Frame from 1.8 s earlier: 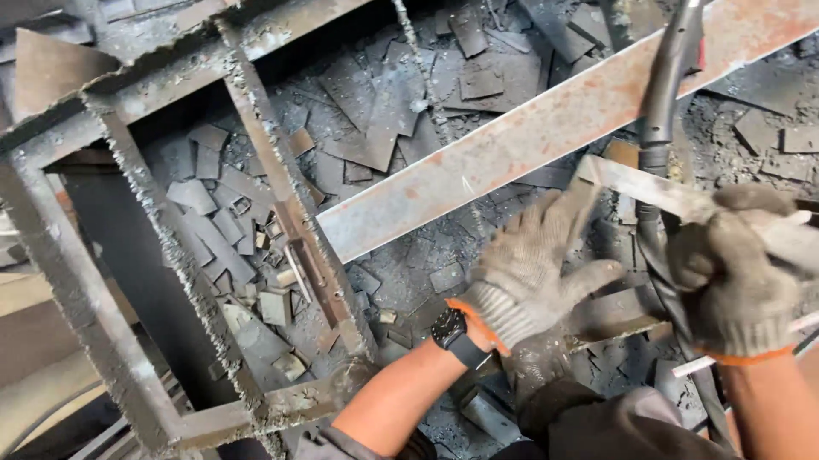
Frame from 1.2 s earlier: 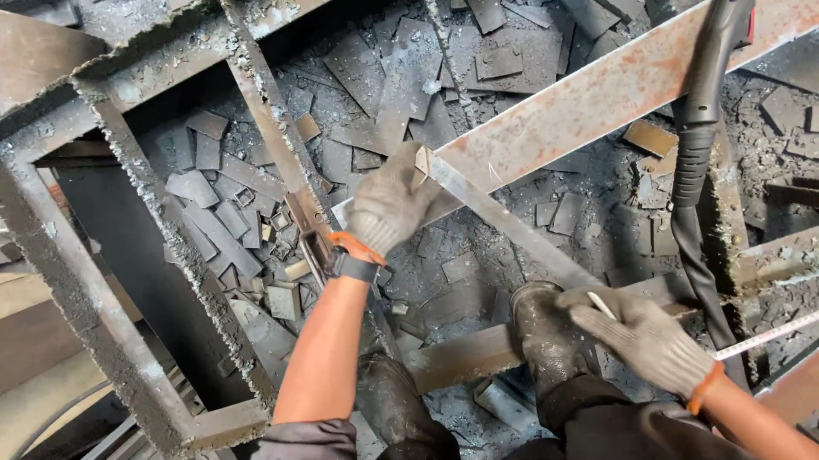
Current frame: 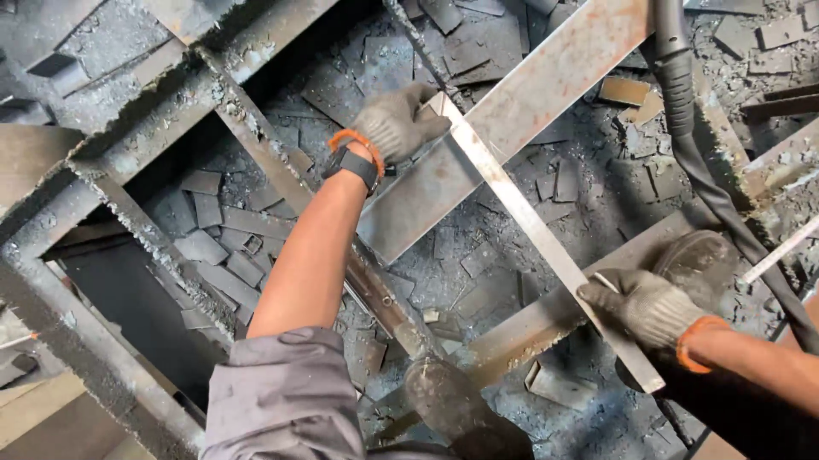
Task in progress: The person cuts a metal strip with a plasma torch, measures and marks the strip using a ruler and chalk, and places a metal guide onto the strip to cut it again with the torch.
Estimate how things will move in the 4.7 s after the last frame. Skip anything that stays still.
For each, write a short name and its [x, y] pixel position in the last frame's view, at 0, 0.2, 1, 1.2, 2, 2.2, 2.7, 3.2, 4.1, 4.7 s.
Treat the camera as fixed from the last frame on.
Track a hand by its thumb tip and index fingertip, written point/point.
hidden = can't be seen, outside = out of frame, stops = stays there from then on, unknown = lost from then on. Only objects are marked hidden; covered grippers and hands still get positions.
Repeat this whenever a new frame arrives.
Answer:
steel try square ruler: [537, 233] [531, 220] [526, 196] [528, 195] [522, 195] [519, 194] [514, 194] [524, 185] outside outside
white chalk stick: [607, 284] [593, 277] [611, 156] [589, 116] [473, 103] [462, 103] [459, 105] [531, 181] outside outside
left hand: [446, 119]/[426, 92] [456, 100]/[433, 90] [447, 97]/[424, 104] [447, 99]/[424, 105] [448, 106]/[421, 113] [448, 105]/[420, 115] [448, 106]/[419, 114] [450, 97]/[424, 107] [454, 47]/[436, 49] [362, 135]/[354, 146]
right hand: [586, 288]/[591, 283] [572, 282]/[581, 289] [592, 171]/[587, 163] [577, 131]/[570, 115] [482, 117]/[491, 108] [473, 115]/[485, 112] [482, 122]/[488, 117] [555, 181]/[565, 180] outside outside

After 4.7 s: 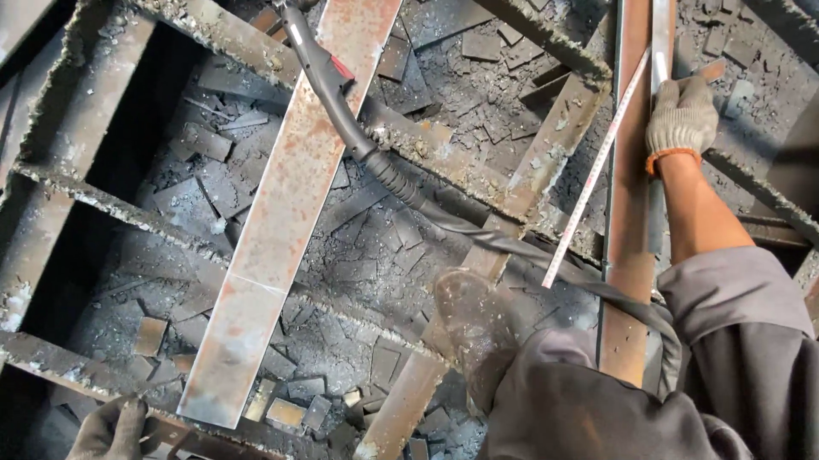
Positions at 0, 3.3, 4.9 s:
rusty metal guide with handle: [205, 445] [205, 445] outside
left hand: [128, 387]/[130, 392] [221, 437]/[161, 379] [239, 392]/[171, 395]

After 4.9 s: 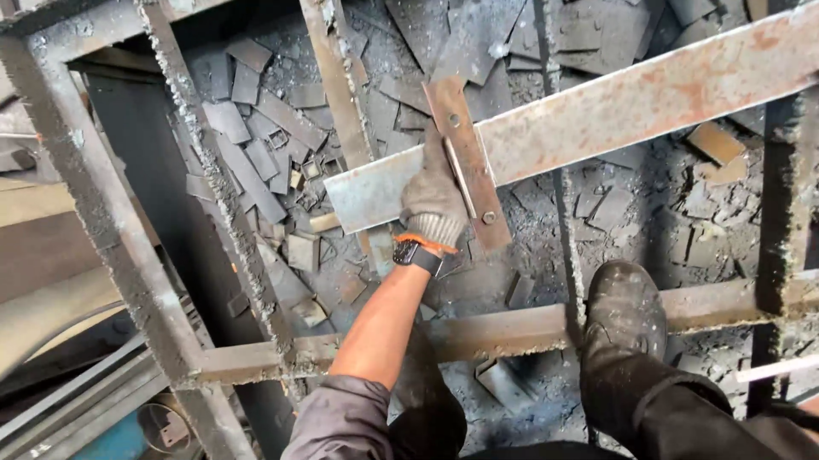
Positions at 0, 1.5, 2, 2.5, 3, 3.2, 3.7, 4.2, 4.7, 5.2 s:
black plasma torch: hidden hidden [635, 216] [565, 203] [553, 188] [534, 179] [511, 172] [503, 165] [498, 162] [497, 160]
rusty metal guide with handle: [467, 164] [451, 156] stops
left hand: [461, 171]/[425, 124] [436, 166]/[422, 140] [432, 166]/[424, 141] [434, 168]/[427, 158] [433, 162]/[430, 160] [432, 162]/[428, 156] [433, 158]/[432, 156] [437, 160]/[411, 115] [441, 153]/[438, 156] [440, 156]/[436, 156]

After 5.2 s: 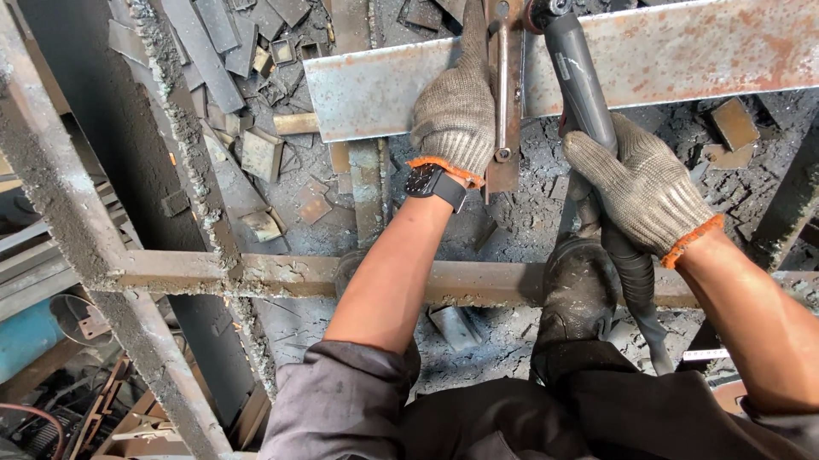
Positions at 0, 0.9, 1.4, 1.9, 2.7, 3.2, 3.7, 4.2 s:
black plasma torch: [582, 92] [586, 88] [584, 85] [580, 90] [579, 96] [579, 100] [577, 104] [580, 108]
left hand: [483, 78]/[474, 77] [484, 76]/[477, 75] [492, 76]/[482, 75] [488, 77]/[478, 74] [485, 73]/[476, 60] [485, 75]/[473, 30] [488, 73]/[475, 54] [487, 72]/[475, 52]
right hand: [564, 142]/[573, 153] [569, 141]/[566, 147] [572, 140]/[566, 151] [565, 144]/[566, 155] [564, 154]/[571, 169] [564, 157]/[572, 171] stops

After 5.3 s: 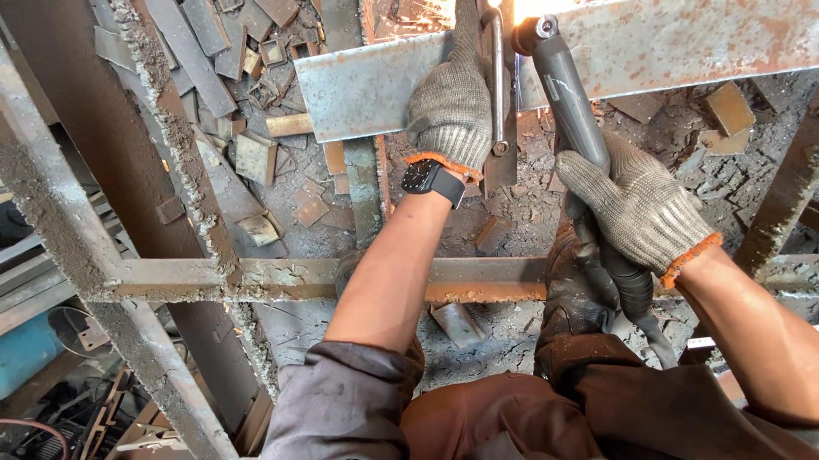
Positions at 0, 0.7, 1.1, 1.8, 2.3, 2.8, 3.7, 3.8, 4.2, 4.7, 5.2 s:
black plasma torch: [571, 109] [571, 113] [570, 116] [570, 122] [568, 123] [571, 123] [586, 93] [579, 92] [573, 87] [569, 97] [568, 104]
left hand: [481, 68]/[466, 57] [475, 69]/[465, 55] [473, 68]/[463, 55] [486, 67]/[469, 51] [498, 66]/[475, 57] [492, 69]/[474, 66] [485, 70]/[455, 5] [489, 68]/[455, 1] [485, 63]/outside [480, 66]/outside [487, 65]/[456, 28]
right hand: [555, 163]/[567, 169] [560, 169]/[578, 178] [556, 170]/[574, 177] [557, 179]/[572, 170] [557, 176]/[567, 175] [555, 174]/[569, 179] [571, 151]/[590, 145] [568, 149]/[585, 140] [561, 145]/[586, 147] [559, 155]/[585, 170] [560, 161]/[581, 163]

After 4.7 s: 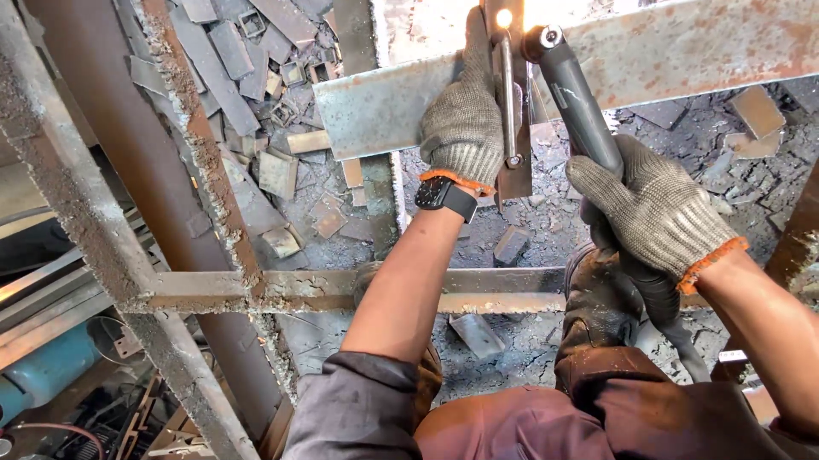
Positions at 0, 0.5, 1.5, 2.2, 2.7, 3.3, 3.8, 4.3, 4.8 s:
black plasma torch: [578, 112] [578, 119] [581, 126] [582, 135] [580, 141] [581, 146] [581, 148] [580, 151] [580, 157]
left hand: [491, 81]/[460, 19] [497, 80]/[467, 46] [501, 78]/[480, 72] [503, 80]/[479, 64] [497, 81]/[479, 71] [492, 78]/[473, 59] [486, 82]/[477, 69] [495, 80]/[479, 69] [511, 78]/[478, 52]
right hand: [569, 170]/[597, 183] [570, 176]/[593, 176] [572, 182]/[592, 198] [574, 191]/[592, 199] [573, 196]/[595, 216] [566, 196]/[589, 215] [571, 201]/[591, 208] [568, 201]/[591, 219] [570, 207]/[588, 217]

